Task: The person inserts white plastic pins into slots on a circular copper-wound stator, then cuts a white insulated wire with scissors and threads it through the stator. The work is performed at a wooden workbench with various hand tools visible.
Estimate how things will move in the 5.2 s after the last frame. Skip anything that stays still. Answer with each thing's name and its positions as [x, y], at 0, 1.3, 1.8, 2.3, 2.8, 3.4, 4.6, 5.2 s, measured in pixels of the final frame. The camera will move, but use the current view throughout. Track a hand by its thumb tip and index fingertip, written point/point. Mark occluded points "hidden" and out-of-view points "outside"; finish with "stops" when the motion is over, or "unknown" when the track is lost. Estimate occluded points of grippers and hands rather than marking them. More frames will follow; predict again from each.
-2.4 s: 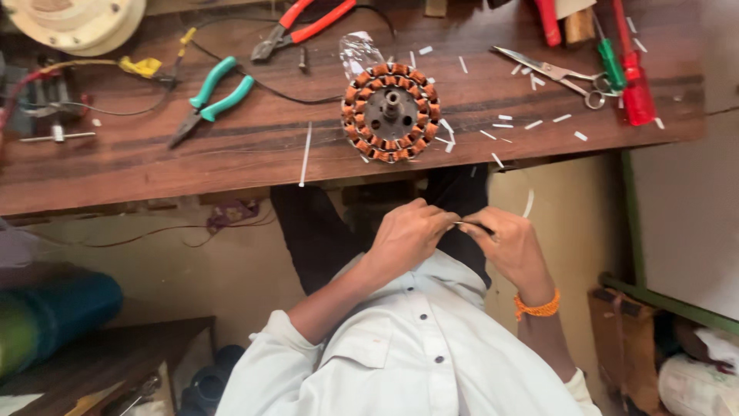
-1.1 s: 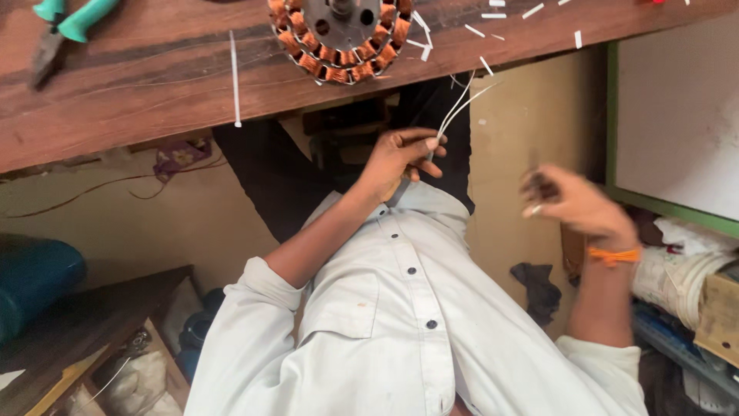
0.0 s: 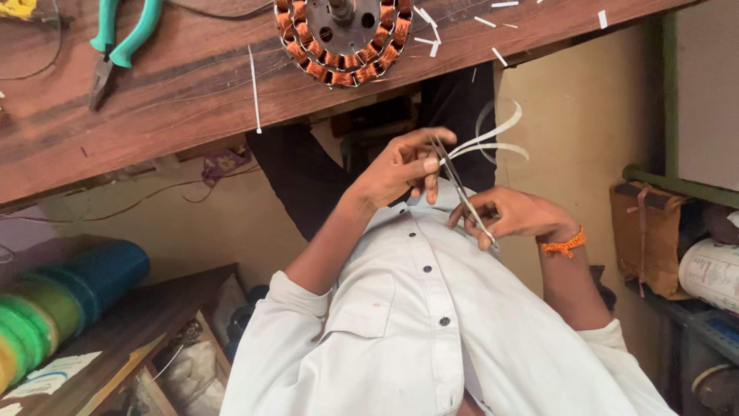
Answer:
metal scissors: [462, 194] [529, 87] [557, 99] [557, 97] [567, 86] [568, 72] [586, 84] [577, 158]
long white insulation strip: [485, 139] [456, 176] [473, 176] [463, 161] [480, 168] [480, 177] [470, 162] [584, 73]
left hand: [438, 161]/[453, 136] [440, 147]/[454, 144] [447, 119]/[459, 110] [464, 127]/[476, 120] [471, 123]/[483, 102] [475, 110]/[488, 93] [474, 102]/[467, 58] [498, 112]/[522, 88]
right hand: [475, 252]/[453, 228] [469, 155]/[472, 121] [472, 129]/[487, 119] [472, 128]/[490, 105] [483, 128]/[503, 110] [483, 120]/[505, 83] [485, 112]/[513, 91] [537, 91]/[561, 86]

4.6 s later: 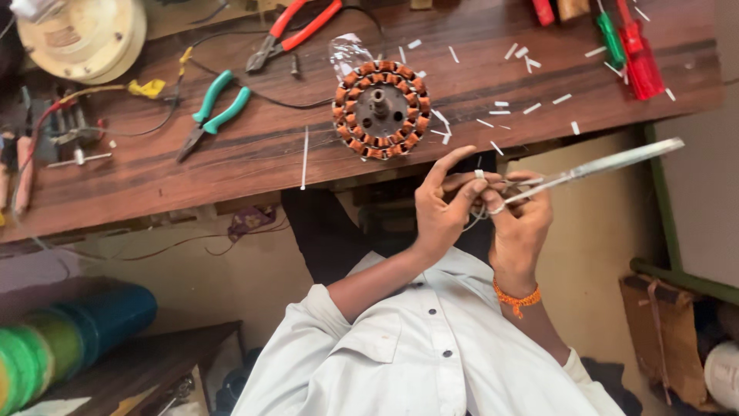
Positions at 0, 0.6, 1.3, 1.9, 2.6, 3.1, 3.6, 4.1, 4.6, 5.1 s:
metal scissors: [568, 176] [566, 228] [550, 204] [643, 236] [536, 125] [550, 101] [553, 58] [505, 37] stops
long white insulation strip: [473, 220] [568, 144] [563, 79] [618, 12] [576, 62] [576, 46] [541, 57] stops
short white insulation pieces: hidden hidden hidden hidden hidden hidden [532, 104] [398, 203] [418, 209] [419, 204]
left hand: [480, 183]/[474, 151] [499, 192]/[517, 175] [509, 102]/[515, 98] [510, 85]/[522, 81] [506, 94]/[514, 96] [512, 79]/[522, 83] [521, 110]/[529, 107] [397, 205]/[404, 202] [413, 216]/[420, 207] [415, 212]/[420, 205]
right hand: [489, 192]/[512, 178] [529, 178]/[547, 175] [541, 252]/[524, 212] [632, 264]/[602, 207] [550, 190]/[525, 159] [577, 170]/[549, 147] [577, 121]/[572, 91] [534, 72]/[528, 59] [484, 135]/[460, 132] [472, 82]/[461, 70]

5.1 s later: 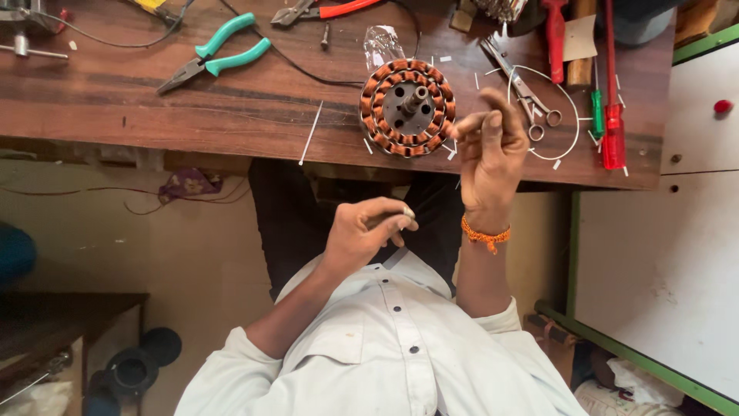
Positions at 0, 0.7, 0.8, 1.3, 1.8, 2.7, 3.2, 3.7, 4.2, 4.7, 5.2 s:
short white insulation pieces: [409, 213] [358, 147] [343, 136] [343, 78] [386, 31] [399, 54] [397, 56] [397, 54] [406, 63] [406, 64] [413, 70]
left hand: [403, 219]/[408, 214] [361, 149]/[363, 144] [348, 138]/[348, 134] [347, 82]/[348, 77] [389, 32]/[392, 33] [403, 52]/[400, 51] [401, 51]/[397, 51] [402, 50]/[398, 51] [411, 58]/[408, 57] [409, 60]/[405, 56] [418, 72]/[416, 69]
right hand: [494, 115]/[484, 101] [519, 106]/[496, 102] [502, 109]/[483, 103] [482, 76]/[479, 70] [448, 77]/[443, 83] [428, 82]/[426, 89] [428, 84]/[425, 91] [427, 83]/[425, 90] [432, 75]/[428, 78] [434, 88]/[438, 80] [427, 96]/[434, 81]

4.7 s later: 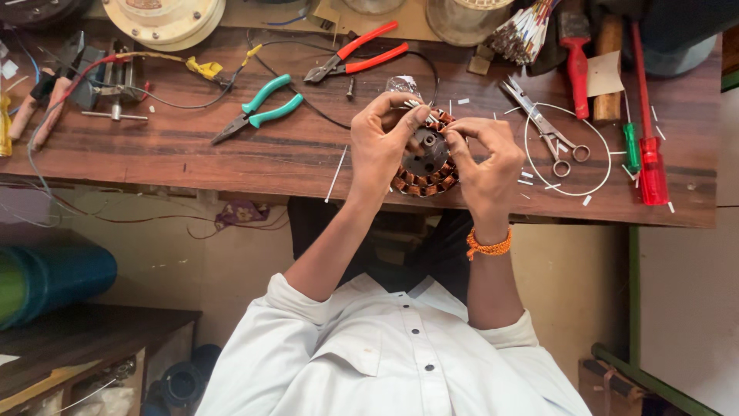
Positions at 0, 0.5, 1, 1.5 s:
short white insulation pieces: [423, 112] [430, 117] [438, 120] [438, 118]
left hand: [425, 109]/[422, 104] [435, 119]/[433, 116] [440, 124]/[441, 118] [441, 122]/[442, 115]

